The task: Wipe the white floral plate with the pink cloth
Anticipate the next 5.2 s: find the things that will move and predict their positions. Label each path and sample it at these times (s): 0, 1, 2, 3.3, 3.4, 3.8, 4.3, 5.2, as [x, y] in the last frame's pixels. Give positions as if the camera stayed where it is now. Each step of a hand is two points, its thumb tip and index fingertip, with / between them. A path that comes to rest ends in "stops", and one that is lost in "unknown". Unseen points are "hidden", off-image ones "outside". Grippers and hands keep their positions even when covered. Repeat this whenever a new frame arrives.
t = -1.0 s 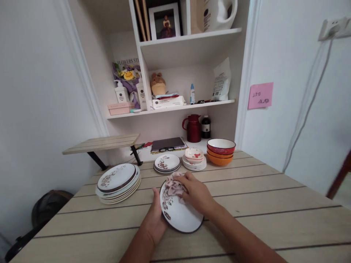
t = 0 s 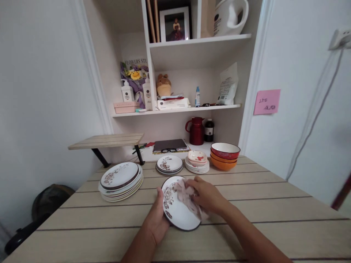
white floral plate with dark rim: [181, 203] [186, 207] [183, 206] [185, 208] [183, 206] [187, 210] stops
pink cloth: [188, 197] [177, 210] [191, 216] [192, 211] [193, 223] [183, 197] [178, 209] [181, 201]
left hand: [163, 189]/[179, 187] [167, 189]/[180, 187] [168, 190]/[179, 187] [166, 190]/[180, 187] [165, 189]/[181, 188] [167, 190]/[181, 187] [167, 189]/[180, 186] [177, 196]/[181, 187]
right hand: [197, 198]/[187, 187] [181, 198]/[171, 187] [199, 208]/[189, 203] [199, 203]/[191, 197] [197, 214]/[190, 209] [190, 191]/[184, 184] [182, 197]/[175, 190] [188, 193]/[181, 183]

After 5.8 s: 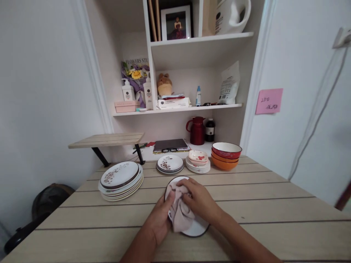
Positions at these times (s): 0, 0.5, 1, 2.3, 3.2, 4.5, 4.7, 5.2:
pink cloth: [180, 208] [179, 202] [177, 203] [177, 207] [174, 198] [185, 215] [181, 196] [188, 207]
left hand: [174, 191]/[180, 186] [178, 196]/[180, 189] [170, 189]/[180, 186] [166, 188]/[182, 188] [168, 188]/[179, 185] [165, 188]/[178, 186] [168, 189]/[179, 186] [169, 189]/[181, 187]
right hand: [187, 196]/[177, 187] [187, 205]/[179, 191] [183, 207]/[177, 194] [186, 212]/[178, 201] [181, 200]/[174, 182] [193, 215]/[185, 207] [187, 196]/[183, 188] [199, 205]/[189, 203]

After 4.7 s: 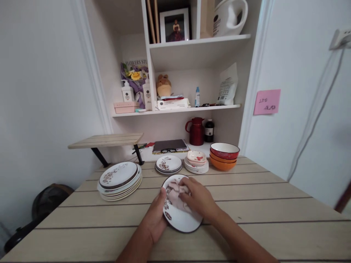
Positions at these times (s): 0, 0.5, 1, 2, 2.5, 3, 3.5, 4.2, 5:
white floral plate with dark rim: [182, 204] [184, 208] [182, 205] [180, 203] [176, 200] [177, 203] [180, 203] [181, 207] [185, 211]
pink cloth: [178, 196] [186, 208] [180, 198] [172, 194] [182, 198] [177, 195] [180, 185] [173, 193] [174, 191]
left hand: [166, 189]/[177, 186] [167, 190]/[178, 188] [165, 188]/[176, 185] [162, 187]/[176, 186] [159, 186]/[174, 185] [161, 186]/[176, 185] [163, 186]/[176, 186] [161, 186]/[178, 186] [163, 187]/[180, 188]
right hand: [184, 196]/[181, 188] [196, 205]/[186, 203] [186, 204]/[176, 192] [181, 198]/[174, 190] [188, 199]/[179, 193] [185, 200]/[174, 197] [188, 194]/[179, 187] [178, 197]/[166, 189] [181, 195]/[172, 184]

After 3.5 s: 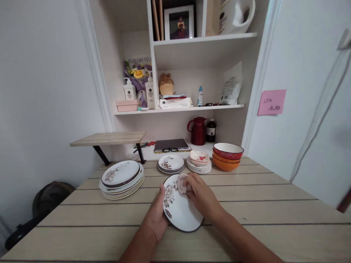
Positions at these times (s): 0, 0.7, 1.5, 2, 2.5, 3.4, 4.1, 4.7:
white floral plate with dark rim: [183, 203] [185, 206] [189, 211] [185, 205] [187, 208] [184, 205] [183, 205] [189, 213]
pink cloth: [183, 185] [176, 193] [178, 190] [178, 212] [196, 204] [178, 215] [189, 223] [193, 195]
right hand: [191, 193]/[182, 187] [181, 196]/[170, 188] [184, 194]/[175, 183] [184, 217]/[172, 207] [202, 208]/[193, 199] [184, 221]/[174, 207] [193, 229]/[184, 213] [196, 197]/[191, 188]

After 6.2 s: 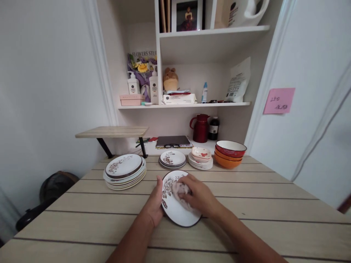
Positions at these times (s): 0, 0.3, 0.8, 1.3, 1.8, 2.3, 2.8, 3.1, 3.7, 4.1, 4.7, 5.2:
white floral plate with dark rim: [182, 199] [184, 199] [182, 197] [184, 197] [187, 202] [181, 193] [186, 201] [184, 201] [189, 206] stops
pink cloth: [182, 192] [191, 183] [176, 213] [194, 180] [178, 188] [196, 196] [185, 182] [196, 212] [190, 179] [172, 197] [203, 201] [189, 183]
left hand: [162, 176]/[180, 181] [161, 177]/[181, 183] [158, 176]/[178, 180] [171, 181]/[177, 179] [170, 181]/[180, 183] [168, 179]/[175, 178] [164, 178]/[181, 183] stops
right hand: [184, 196]/[179, 186] [194, 185]/[189, 175] [179, 221]/[168, 211] [195, 184]/[190, 169] [176, 194]/[174, 184] [199, 203]/[193, 193] [185, 186]/[182, 176] [198, 220]/[191, 205] [188, 181]/[188, 175] [172, 205]/[168, 194] [205, 205]/[199, 194] [188, 186]/[188, 178]

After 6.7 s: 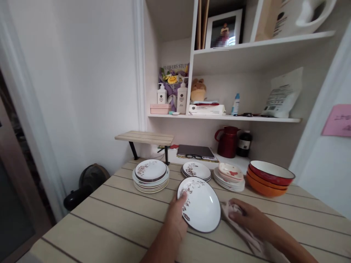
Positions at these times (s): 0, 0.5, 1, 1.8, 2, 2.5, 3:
white floral plate with dark rim: [199, 205] [196, 195] [201, 195] [202, 184] [204, 174] [201, 168] [195, 167]
pink cloth: [239, 225] [235, 239] stops
left hand: [187, 192]/[187, 189] [185, 189]/[188, 186] [187, 188]/[192, 186] [172, 183]/[177, 180] [177, 183]/[184, 182] [186, 186]/[191, 187] [188, 188]/[192, 188]
right hand: [232, 216]/[227, 207] [239, 194]/[224, 202] [218, 201]/[217, 205] [217, 192]/[219, 195] [216, 183]/[221, 186] [212, 174]/[211, 181] unknown

